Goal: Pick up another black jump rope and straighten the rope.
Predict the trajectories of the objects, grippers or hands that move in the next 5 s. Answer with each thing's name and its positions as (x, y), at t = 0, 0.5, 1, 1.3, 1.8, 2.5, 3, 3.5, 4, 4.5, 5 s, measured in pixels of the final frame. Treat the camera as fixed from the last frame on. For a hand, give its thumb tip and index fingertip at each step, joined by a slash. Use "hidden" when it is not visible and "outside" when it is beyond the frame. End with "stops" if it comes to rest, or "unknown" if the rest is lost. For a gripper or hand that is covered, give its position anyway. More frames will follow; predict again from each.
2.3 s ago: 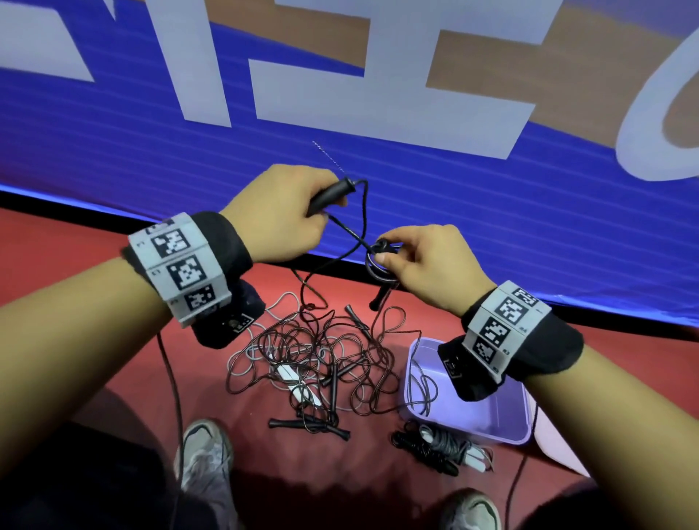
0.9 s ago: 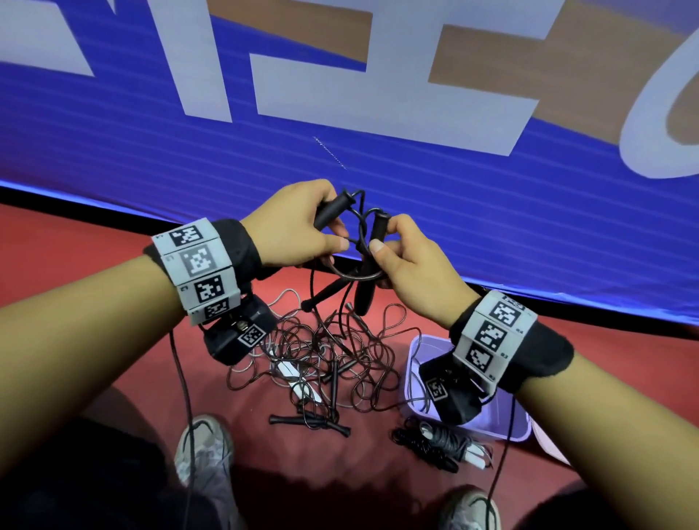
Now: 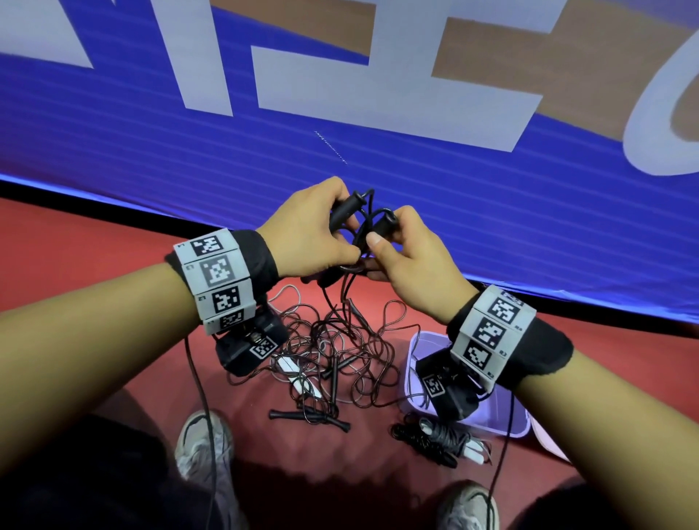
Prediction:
black jump rope with thick handles: (365, 227) (365, 230) (364, 229) (366, 227) (366, 226) (365, 220) (366, 217) (366, 220) (358, 231) (351, 232) (373, 250)
left hand: (359, 253)/(345, 219) (352, 230)/(331, 224) (359, 246)/(337, 228) (363, 252)/(342, 233) (354, 238)/(339, 223) (344, 231)/(333, 224) (361, 231)/(341, 222) (351, 233)/(342, 226) (345, 238)/(341, 229) (325, 224)/(332, 222) (344, 165)/(341, 171)
right hand: (369, 233)/(379, 234) (379, 224)/(382, 222) (380, 218)/(379, 216) (361, 233)/(363, 229) (371, 222)/(381, 227) (385, 216)/(396, 223) (374, 216)/(368, 213) (378, 216)/(372, 222) (396, 219)/(397, 227) (405, 234)/(403, 214) (408, 266)/(392, 248)

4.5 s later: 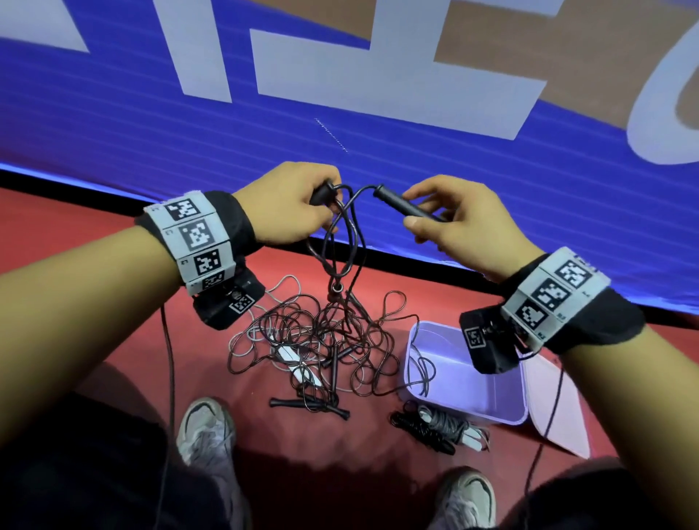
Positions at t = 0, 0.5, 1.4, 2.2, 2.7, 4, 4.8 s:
black jump rope with thick handles: (352, 219) (373, 236) (388, 191) (379, 218) (401, 220) (382, 220) (386, 223)
left hand: (326, 211)/(332, 208) (345, 149)/(342, 156) (328, 123)/(337, 147) (307, 96)/(303, 62) (364, 236)/(392, 163) (374, 195)/(373, 146) (377, 215)/(389, 193)
right hand: (405, 221)/(404, 200) (408, 254)/(393, 235) (426, 177)/(410, 168) (422, 227)/(418, 227) (441, 160)/(434, 168) (374, 241)/(393, 202) (427, 224)/(435, 200)

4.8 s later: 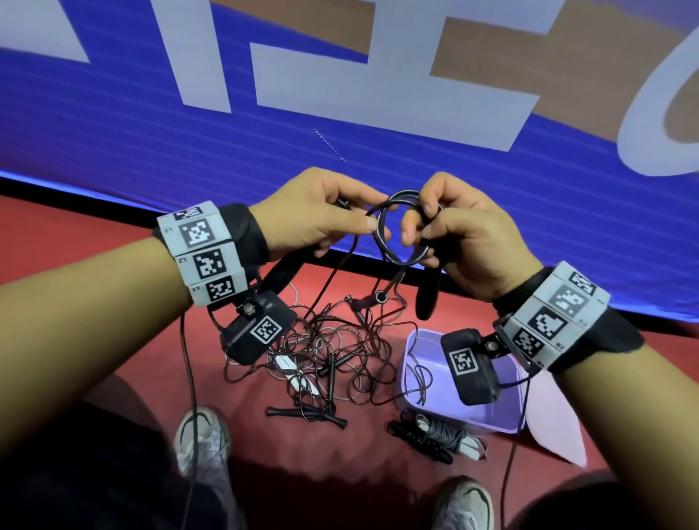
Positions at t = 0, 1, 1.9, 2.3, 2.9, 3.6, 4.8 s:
black jump rope with thick handles: (384, 235) (377, 237) (384, 243) (381, 243) (392, 245) (370, 225) (285, 97)
left hand: (376, 226)/(387, 204) (356, 235)/(372, 227) (383, 242)/(362, 244) (380, 248)/(377, 244) (386, 262)/(390, 234) (367, 243)/(355, 235) (264, 108)/(252, 110)
right hand: (425, 236)/(432, 213) (422, 172)/(412, 170) (413, 209)/(412, 212) (420, 179)/(409, 204) (408, 178)/(419, 214) (413, 194)/(414, 203) (466, 241)/(481, 228)

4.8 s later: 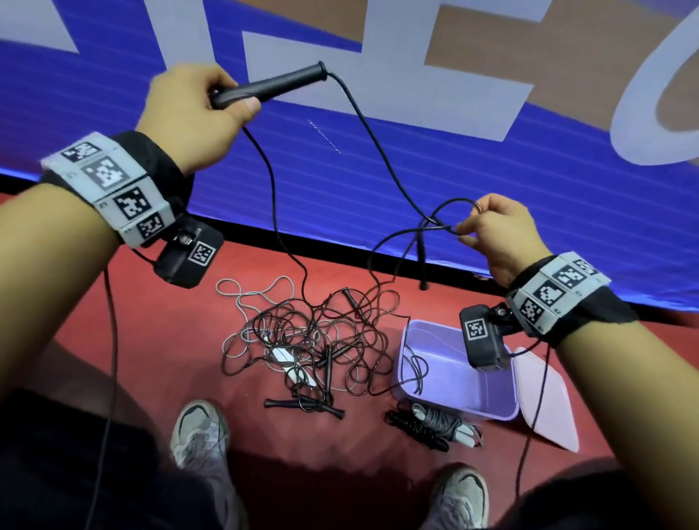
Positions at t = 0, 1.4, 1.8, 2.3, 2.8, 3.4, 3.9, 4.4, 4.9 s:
black jump rope with thick handles: (278, 85) (299, 78) (287, 62) (300, 98) (337, 142) (366, 183) (349, 181) (363, 189) (356, 224)
left hand: (257, 96)/(245, 98) (283, 90)/(275, 108) (269, 77)/(261, 96) (297, 106)/(278, 125) (343, 177)/(333, 171) (375, 227)/(357, 213) (341, 222)/(333, 211) (351, 223)/(351, 209) (348, 249)/(331, 230)
right hand: (460, 229)/(475, 216) (428, 233)/(428, 197) (463, 222)/(449, 198) (441, 197)/(440, 186) (397, 215)/(393, 185) (381, 225)/(379, 216) (466, 188)/(467, 182) (412, 194)/(404, 175) (533, 145)/(535, 114)

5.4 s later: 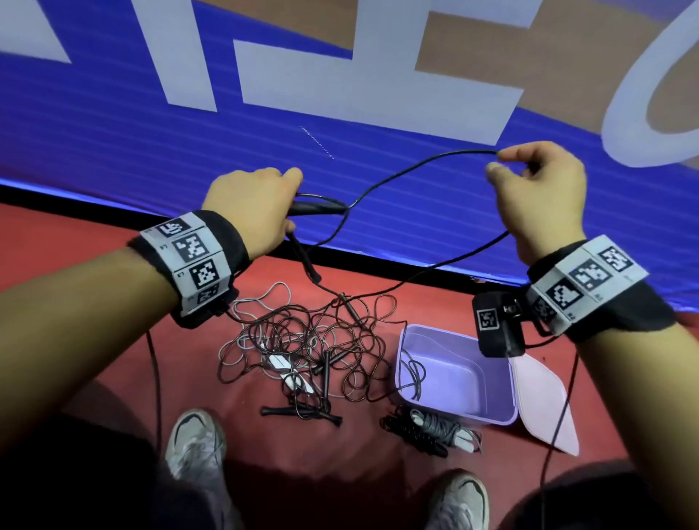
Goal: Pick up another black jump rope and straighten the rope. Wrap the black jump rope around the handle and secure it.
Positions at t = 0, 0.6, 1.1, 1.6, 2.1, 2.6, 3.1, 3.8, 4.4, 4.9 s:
black jump rope with thick handles: (317, 208) (365, 211) (418, 186) (376, 158) (344, 244) (339, 246) (339, 233) (361, 221) (371, 204) (373, 210)
left hand: (293, 217)/(283, 191) (354, 234)/(329, 209) (315, 196)/(311, 189) (329, 161)/(345, 149) (350, 236)/(381, 184) (351, 244)/(385, 201) (343, 209)/(363, 174) (356, 181)/(355, 146) (372, 187)/(381, 204) (378, 206)/(390, 213)
right hand: (494, 161)/(499, 151) (380, 223)/(381, 213) (450, 154)/(456, 168) (428, 146)/(428, 149) (357, 215)/(370, 231) (388, 183)/(413, 183) (411, 228)/(416, 171) (355, 234)/(352, 239) (359, 213)/(346, 219) (358, 226)/(346, 226)

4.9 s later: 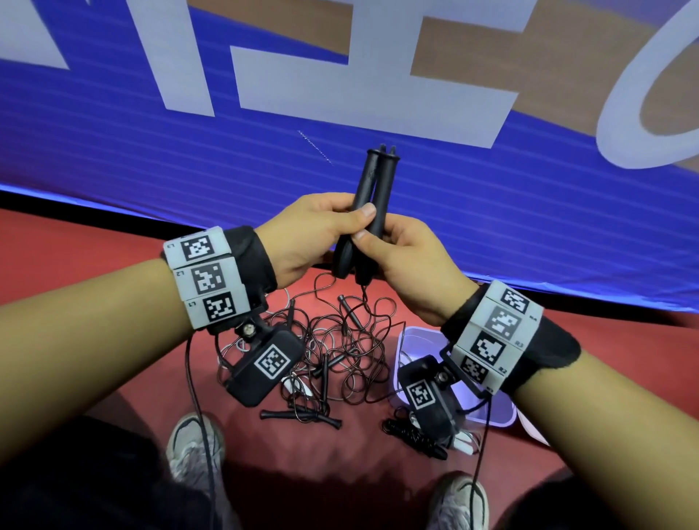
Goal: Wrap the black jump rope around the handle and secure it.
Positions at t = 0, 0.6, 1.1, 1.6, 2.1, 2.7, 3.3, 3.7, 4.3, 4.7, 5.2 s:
black jump rope with thick handles: (368, 213) (366, 197) (360, 177) (339, 162) (328, 165) (342, 160) (363, 166) (369, 173) (369, 164) (374, 185) (378, 285)
left hand: (373, 209)/(386, 216) (361, 201)/(374, 208) (366, 168)/(370, 187) (343, 143)/(348, 157) (336, 150)/(349, 162) (335, 150)/(342, 188) (344, 164)/(360, 172) (360, 167)/(374, 186) (362, 163)/(370, 171) (370, 185)/(356, 174) (378, 276)/(368, 267)
right hand: (353, 230)/(342, 230) (336, 252)/(353, 244) (374, 214)/(375, 205) (383, 187)/(366, 155) (345, 201)/(330, 163) (330, 204)/(324, 193) (354, 201)/(342, 180) (355, 206)/(352, 194) (365, 227)/(377, 210) (360, 252)/(357, 271) (368, 257)/(373, 258)

